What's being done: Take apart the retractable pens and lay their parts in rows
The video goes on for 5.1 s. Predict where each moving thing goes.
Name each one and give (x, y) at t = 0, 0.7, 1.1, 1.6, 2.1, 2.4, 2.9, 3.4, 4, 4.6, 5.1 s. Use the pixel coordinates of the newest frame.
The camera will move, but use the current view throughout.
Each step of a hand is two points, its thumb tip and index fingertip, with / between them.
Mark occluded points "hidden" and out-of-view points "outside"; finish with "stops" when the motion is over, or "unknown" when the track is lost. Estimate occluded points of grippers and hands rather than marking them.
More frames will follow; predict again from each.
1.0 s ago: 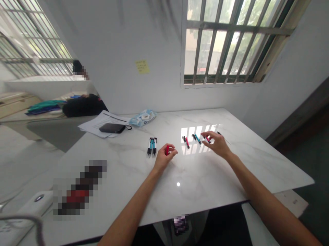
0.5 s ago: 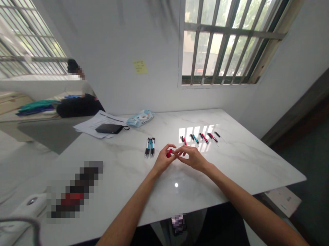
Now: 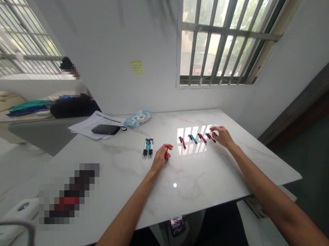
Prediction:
red pen barrel: (167, 155) (172, 154) (180, 151) (198, 138) (225, 134) (223, 135) (220, 137) stops
left hand: (168, 147)/(172, 147) (169, 147)/(168, 144) (175, 153)/(172, 152) (177, 155)/(176, 153) (177, 153)/(174, 153) (177, 153)/(174, 153) (178, 154)/(175, 154) (180, 157)/(175, 157) (182, 163)/(179, 160) (181, 161)/(178, 159) (176, 158)/(175, 158)
right hand: (213, 133)/(209, 130) (179, 156)/(179, 152) (180, 152)/(181, 151) (200, 138)/(200, 136) (227, 134)/(229, 136) (225, 134)/(226, 136) (224, 135)/(224, 138) (179, 158)/(179, 157) (207, 136)/(206, 136) (219, 137)/(215, 135) (190, 148)/(188, 148)

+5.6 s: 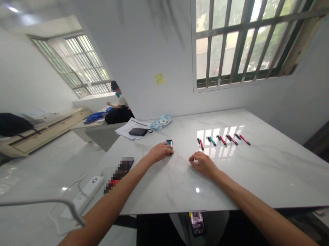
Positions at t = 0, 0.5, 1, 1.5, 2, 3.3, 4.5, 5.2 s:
white pen barrel: (172, 146) (180, 150) (191, 155) (191, 152) (191, 150) (193, 155) stops
left hand: (170, 154)/(174, 156) (183, 143)/(187, 142) (197, 155)/(198, 154) (195, 152)/(197, 151) (195, 152)/(196, 148) (196, 152)/(195, 151) stops
right hand: (193, 161)/(190, 163) (195, 153)/(199, 157) (197, 146)/(204, 156) (197, 147)/(197, 150) (231, 142)/(230, 140) (192, 148)/(190, 141) (194, 148)/(193, 141) (194, 149)/(193, 140)

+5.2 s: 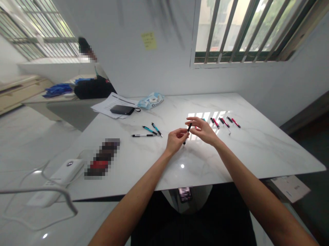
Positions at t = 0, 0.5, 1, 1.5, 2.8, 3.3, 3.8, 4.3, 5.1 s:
white pen barrel: (186, 136) (187, 135) (186, 137) (187, 138) (179, 134) (182, 135) (178, 132) (180, 133) (181, 135)
black pen grip: (190, 126) (191, 123) (227, 112) (233, 134) stops
thin pen refill: hidden hidden (189, 124) (192, 126) (191, 129) (191, 138) (230, 132) (239, 138) (238, 139)
right hand: (188, 130)/(187, 121) (190, 125)/(191, 114) (225, 114)/(226, 107) (234, 136)/(233, 130) (197, 131)/(194, 131) (192, 141)/(191, 139) (227, 133)/(226, 132) (240, 137)/(238, 138) (240, 139)/(235, 136)

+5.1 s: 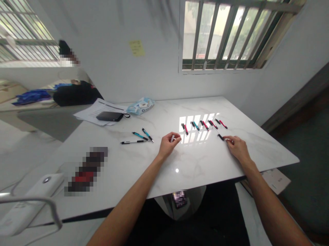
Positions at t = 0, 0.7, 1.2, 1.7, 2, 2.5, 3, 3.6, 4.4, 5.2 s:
white pen barrel: (172, 139) (178, 145) (179, 143) (183, 147) (185, 146) (189, 145) (192, 138) (233, 140) (229, 140) (226, 140)
left hand: (182, 138)/(179, 139) (189, 148)/(188, 134) (184, 141)/(188, 136) (186, 141)/(187, 138) (186, 141)/(183, 138) (187, 143)/(184, 142) (190, 147)/(188, 145) (188, 143)/(185, 142) stops
right hand: (228, 140)/(223, 138) (188, 152)/(182, 146) (197, 147)/(193, 143) (222, 141)/(219, 137) (221, 140)/(218, 138) (193, 147)/(196, 146) (194, 135)/(194, 133) (238, 140)/(239, 141) (232, 138)/(231, 139) (222, 139)/(220, 140)

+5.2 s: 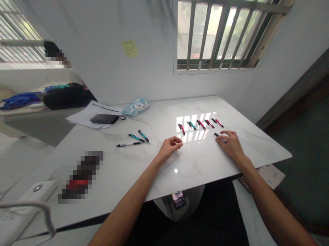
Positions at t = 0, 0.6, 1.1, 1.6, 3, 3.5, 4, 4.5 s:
blue pen with black grip: (144, 137) (144, 137) (144, 137) (144, 137) (143, 141) (156, 140) (171, 138) (169, 140)
left hand: (185, 144)/(181, 144) (184, 144)/(181, 144) (187, 148)/(187, 148) (185, 146)/(185, 144) (144, 143)/(150, 141) (152, 134)/(155, 130) (173, 139)/(173, 138) (172, 141)/(172, 138)
right hand: (219, 139)/(217, 139) (221, 138)/(219, 138) (191, 151)/(189, 145) (211, 138)/(207, 134) (172, 141)/(168, 143) (169, 140)/(174, 145) (176, 133)/(181, 139) (174, 134)/(176, 138)

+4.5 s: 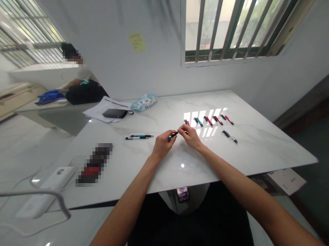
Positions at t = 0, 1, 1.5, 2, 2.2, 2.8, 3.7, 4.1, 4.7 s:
left hand: (177, 137)/(177, 133) (177, 134)/(180, 135) (177, 134)/(178, 134) (174, 131)/(178, 139) stops
right hand: (178, 129)/(181, 133) (215, 133)/(211, 133) (170, 132)/(183, 134) (174, 128)/(176, 131) (172, 131)/(173, 129) (173, 131)/(173, 124) stops

